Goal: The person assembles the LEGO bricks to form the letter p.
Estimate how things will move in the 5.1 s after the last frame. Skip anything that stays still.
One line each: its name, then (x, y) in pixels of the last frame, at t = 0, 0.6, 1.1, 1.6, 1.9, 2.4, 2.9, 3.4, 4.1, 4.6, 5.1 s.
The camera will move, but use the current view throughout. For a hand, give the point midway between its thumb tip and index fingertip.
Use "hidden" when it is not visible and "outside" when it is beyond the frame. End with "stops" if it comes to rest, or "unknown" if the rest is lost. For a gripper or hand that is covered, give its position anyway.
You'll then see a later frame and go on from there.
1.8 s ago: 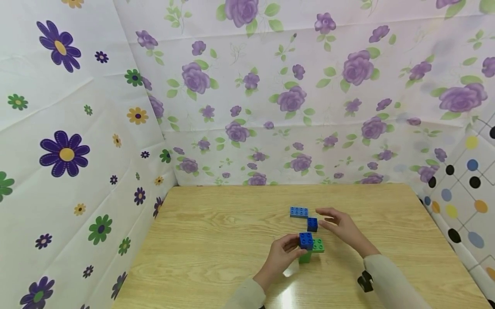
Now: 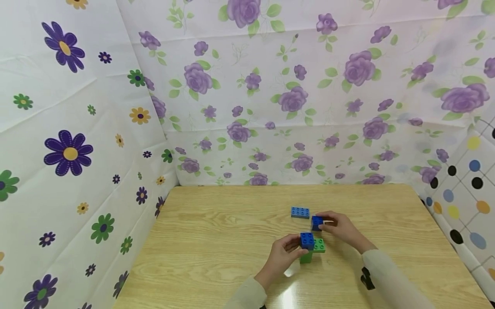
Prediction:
dark blue square brick: (317, 223) (326, 223) (326, 231) (329, 239) stops
right hand: (312, 218) (322, 217) (323, 225) (324, 233) (324, 234) (322, 234) (321, 234) (320, 235) (319, 216) (311, 206) (302, 202)

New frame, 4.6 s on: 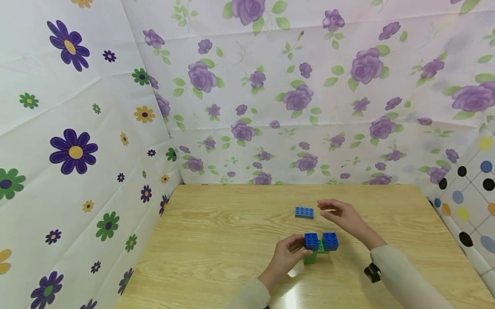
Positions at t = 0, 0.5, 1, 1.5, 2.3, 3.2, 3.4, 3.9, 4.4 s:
light blue long brick: (305, 212) (305, 212) (305, 212) (304, 213) (304, 211) (309, 209) (311, 210) (312, 214) (316, 219)
right hand: (315, 206) (306, 202) (307, 205) (304, 210) (304, 209) (310, 206) (312, 207) (313, 211) (319, 216)

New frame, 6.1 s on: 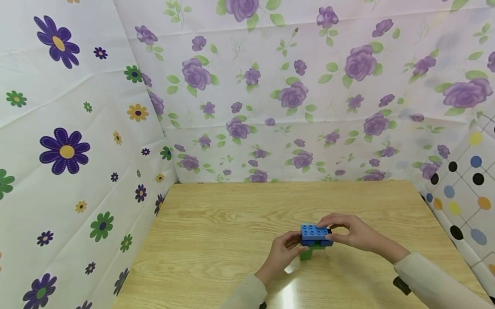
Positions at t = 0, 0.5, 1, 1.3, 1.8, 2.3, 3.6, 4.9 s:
light blue long brick: (315, 232) (315, 232) (315, 232) (315, 233) (314, 232) (314, 233) (314, 233) (313, 222)

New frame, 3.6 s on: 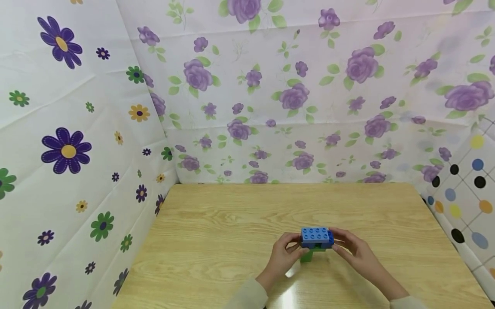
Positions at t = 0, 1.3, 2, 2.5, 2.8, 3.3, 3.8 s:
dark blue square brick: (329, 240) (326, 234) (323, 231) (320, 231) stops
light blue long brick: (315, 235) (314, 223) (311, 218) (308, 220) stops
left hand: (302, 240) (299, 233) (297, 229) (296, 231) (296, 232) stops
right hand: (326, 234) (327, 227) (323, 224) (319, 226) (319, 228) stops

